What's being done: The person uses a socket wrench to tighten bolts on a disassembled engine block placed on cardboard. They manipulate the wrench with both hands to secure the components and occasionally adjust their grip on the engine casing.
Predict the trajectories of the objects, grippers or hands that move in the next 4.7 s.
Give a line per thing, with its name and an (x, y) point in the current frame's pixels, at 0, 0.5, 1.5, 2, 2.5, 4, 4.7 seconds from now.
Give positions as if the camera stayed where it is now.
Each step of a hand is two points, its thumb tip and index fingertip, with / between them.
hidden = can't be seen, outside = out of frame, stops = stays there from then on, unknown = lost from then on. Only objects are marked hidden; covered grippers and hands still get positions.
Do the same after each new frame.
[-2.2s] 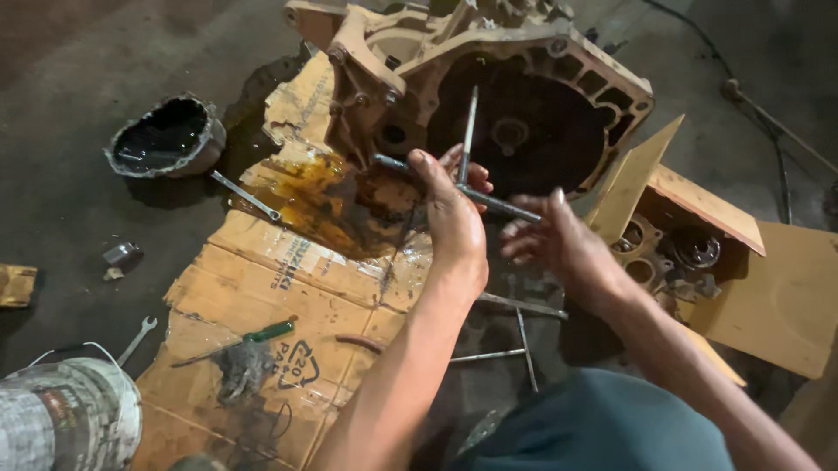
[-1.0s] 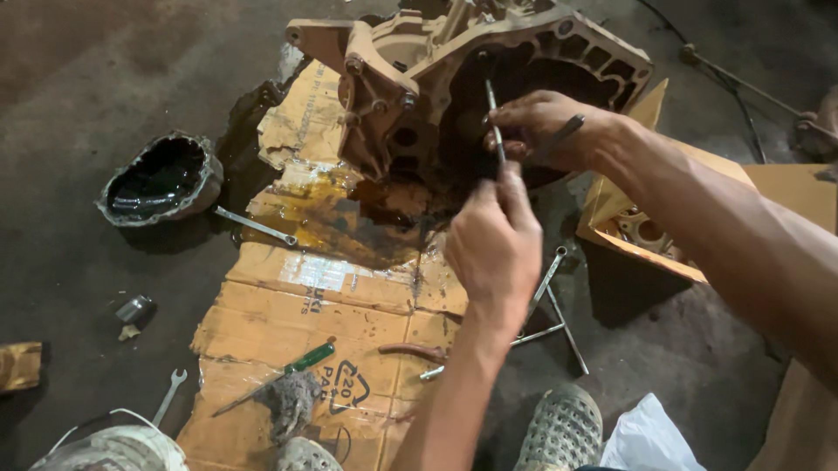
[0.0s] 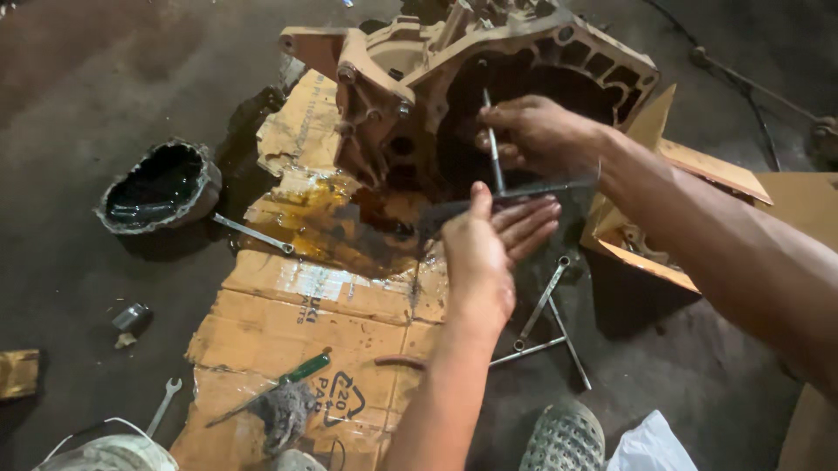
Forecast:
T-handle socket wrench: (495, 160) (480, 144) (486, 146) (476, 136) (480, 154) (494, 173) (503, 159)
left hand: (494, 187)/(514, 212) (505, 233)/(476, 156) (502, 186)/(492, 169) (499, 216)/(498, 155) (497, 200)/(474, 167) (515, 234)/(498, 188) (515, 220)/(510, 212)
right hand: (482, 114)/(475, 129) (476, 100)/(469, 118) (473, 118)/(472, 132) (469, 108)/(462, 122) (466, 121)/(470, 133) (480, 126)/(483, 135) (486, 120)/(491, 129)

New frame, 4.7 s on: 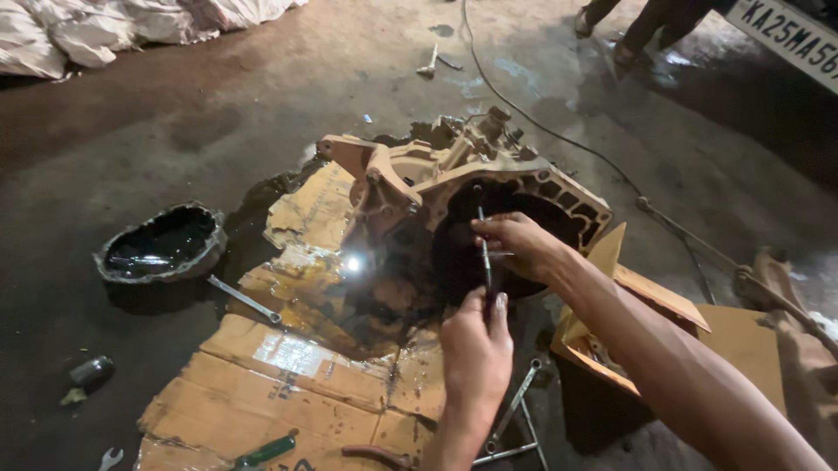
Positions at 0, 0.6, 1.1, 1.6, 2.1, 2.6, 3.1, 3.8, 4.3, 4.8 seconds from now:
T-handle socket wrench: (486, 258) (484, 264) (490, 265) (482, 268) (478, 274) (473, 270) (499, 276) (477, 274) (459, 306) (450, 305)
left hand: (496, 311)/(490, 304) (501, 324)/(493, 306) (513, 324)/(504, 294) (532, 325)/(525, 290) (509, 328)/(498, 302) (506, 337)/(494, 281) (468, 302)/(517, 325) (481, 303)/(498, 305) (439, 354)/(454, 364) (425, 350)/(443, 343)
right hand: (473, 224)/(476, 232) (473, 221)/(476, 228) (479, 221)/(482, 227) (472, 223)/(471, 230) (469, 221)/(469, 226) (466, 222)/(467, 228) (480, 214)/(479, 221) (482, 208)/(477, 215) (485, 212)/(474, 209) (479, 208)/(470, 201)

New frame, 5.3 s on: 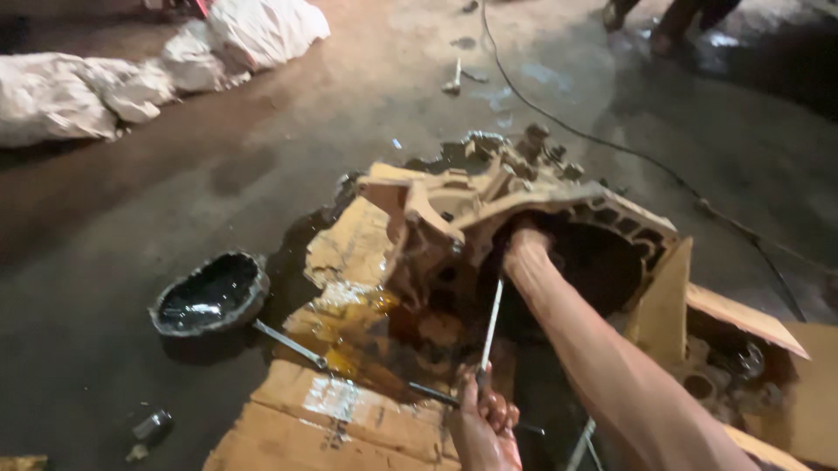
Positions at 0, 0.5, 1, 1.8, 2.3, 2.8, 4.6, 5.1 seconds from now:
T-handle socket wrench: (491, 330) (487, 327) (498, 331) (520, 363) (547, 343) (539, 363) hidden (348, 423)
cast metal engine casing: (517, 242) (517, 242) (517, 242) (517, 242) (517, 242) (517, 242) (539, 213) (525, 223)
steel bolt: hidden hidden (546, 257) (702, 361) hidden hidden hidden hidden
left hand: (465, 375)/(484, 370) (462, 372)/(485, 368) (462, 368)/(479, 372) (471, 391)/(471, 409) (501, 380)/(509, 395) (492, 414)/(508, 429) unknown
right hand: (510, 208)/(509, 208) (527, 221)/(528, 223) (565, 268)/(556, 266) (741, 357)/(720, 348) (644, 335)/(638, 323) (579, 342)/(567, 327) (663, 214)/(623, 217) (666, 233)/(635, 238)

